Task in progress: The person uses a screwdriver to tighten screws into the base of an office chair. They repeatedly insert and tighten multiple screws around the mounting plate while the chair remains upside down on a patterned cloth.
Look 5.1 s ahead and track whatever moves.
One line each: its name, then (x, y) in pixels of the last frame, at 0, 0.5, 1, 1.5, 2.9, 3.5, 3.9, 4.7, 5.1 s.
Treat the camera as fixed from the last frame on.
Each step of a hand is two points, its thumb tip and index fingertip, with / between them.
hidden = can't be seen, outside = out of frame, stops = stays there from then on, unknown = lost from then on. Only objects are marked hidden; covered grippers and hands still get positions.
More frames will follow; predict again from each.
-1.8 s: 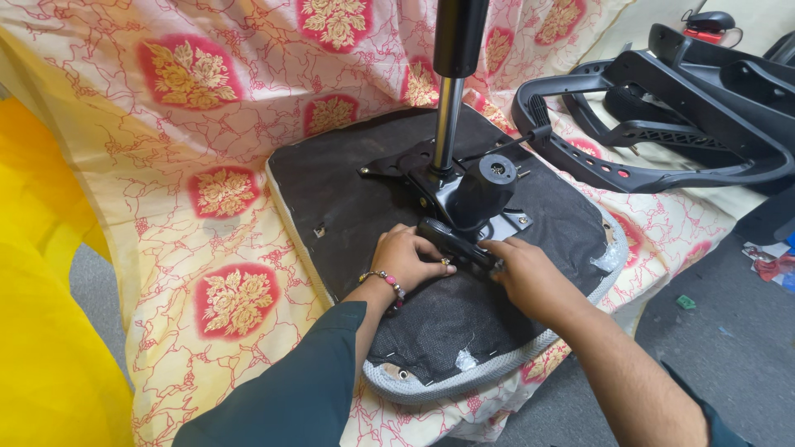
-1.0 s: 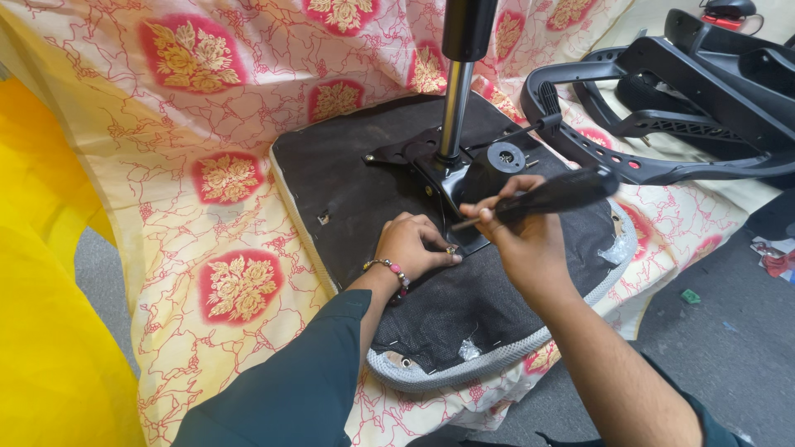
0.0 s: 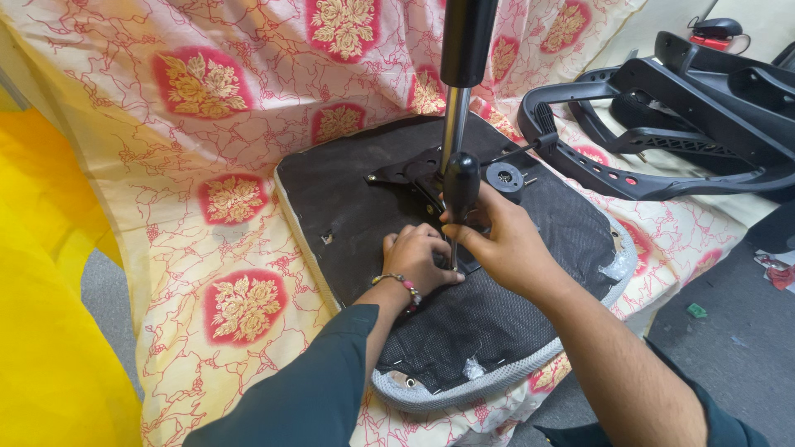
black-handled screwdriver: (460, 205) (479, 204) (485, 210) (474, 206) (489, 217) (517, 197) (517, 209) (559, 212) (546, 229)
left hand: (461, 282)/(451, 265) (463, 276)/(451, 266) (469, 279)/(455, 271) (468, 276)/(452, 274) (473, 280)/(455, 269) (461, 278)/(462, 261) (463, 279)/(455, 267) (467, 271)/(449, 271) (465, 258)/(455, 265)
right hand: (449, 230)/(450, 198) (459, 215)/(465, 212) (458, 221)/(477, 197) (460, 228)/(465, 207) (464, 218)/(481, 193) (497, 209)/(508, 187) (494, 223)/(508, 193) (532, 211)/(559, 193) (518, 234)/(541, 219)

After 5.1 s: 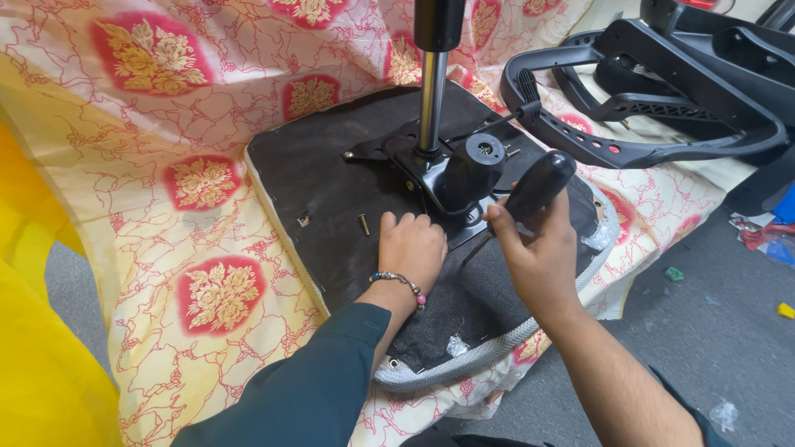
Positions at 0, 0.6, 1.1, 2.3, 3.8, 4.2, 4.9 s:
black-handled screwdriver: (524, 202) (522, 203) (511, 201) (503, 205) (512, 208) (512, 208) (518, 257)
left hand: (444, 236)/(435, 243) (457, 234)/(438, 222) (441, 247)/(433, 239) (439, 244)/(435, 243) (429, 208)/(416, 207) (395, 215)/(390, 206) (398, 256)/(379, 204)
right hand: (496, 209)/(520, 192) (494, 208)/(510, 198) (483, 207)/(507, 186) (477, 211)/(500, 194) (486, 216)/(501, 202) (485, 216)/(500, 205) (479, 253)/(486, 248)

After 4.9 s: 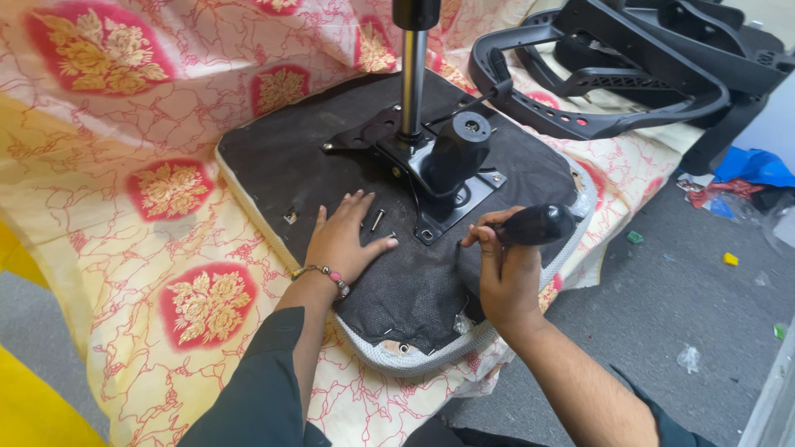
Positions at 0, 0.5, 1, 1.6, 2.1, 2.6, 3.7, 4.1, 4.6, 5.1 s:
black-handled screwdriver: (522, 228) (546, 195) (602, 112) (556, 95) (552, 88) (545, 90) (553, 110) (556, 106) (531, 97) (526, 99)
left hand: (395, 245)/(369, 195) (421, 203)/(408, 172) (508, 199)/(504, 177) (519, 190)/(503, 165) (514, 190)/(499, 168) (512, 189)/(498, 171) (513, 185)/(504, 158) (514, 190)/(507, 151) (511, 185)/(502, 152) (504, 163)/(510, 154)
right hand: (483, 229)/(490, 224) (515, 205)/(521, 196) (578, 118)/(584, 113) (540, 112)/(540, 95) (535, 109)/(547, 78) (531, 110)/(541, 78) (527, 122)/(527, 119) (535, 127)/(539, 94) (520, 122)/(517, 110) (527, 132)/(511, 120)

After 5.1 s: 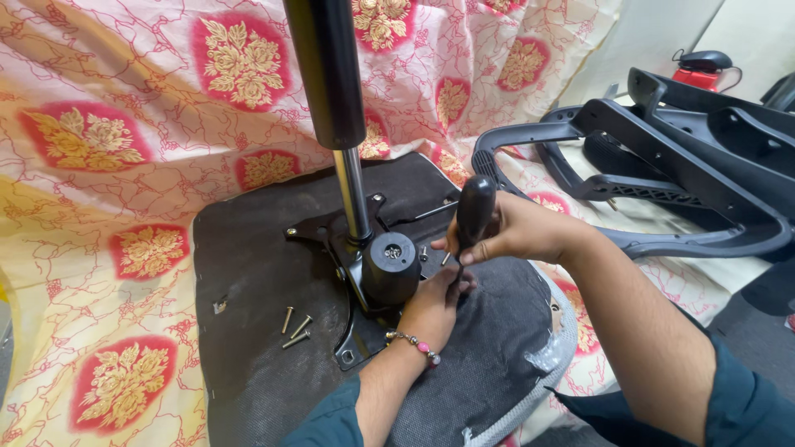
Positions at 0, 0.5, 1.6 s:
black-handled screwdriver: (470, 226) (461, 216) (479, 211)
right hand: (465, 265)/(452, 245) (456, 240)/(452, 229) (492, 220)/(463, 228)

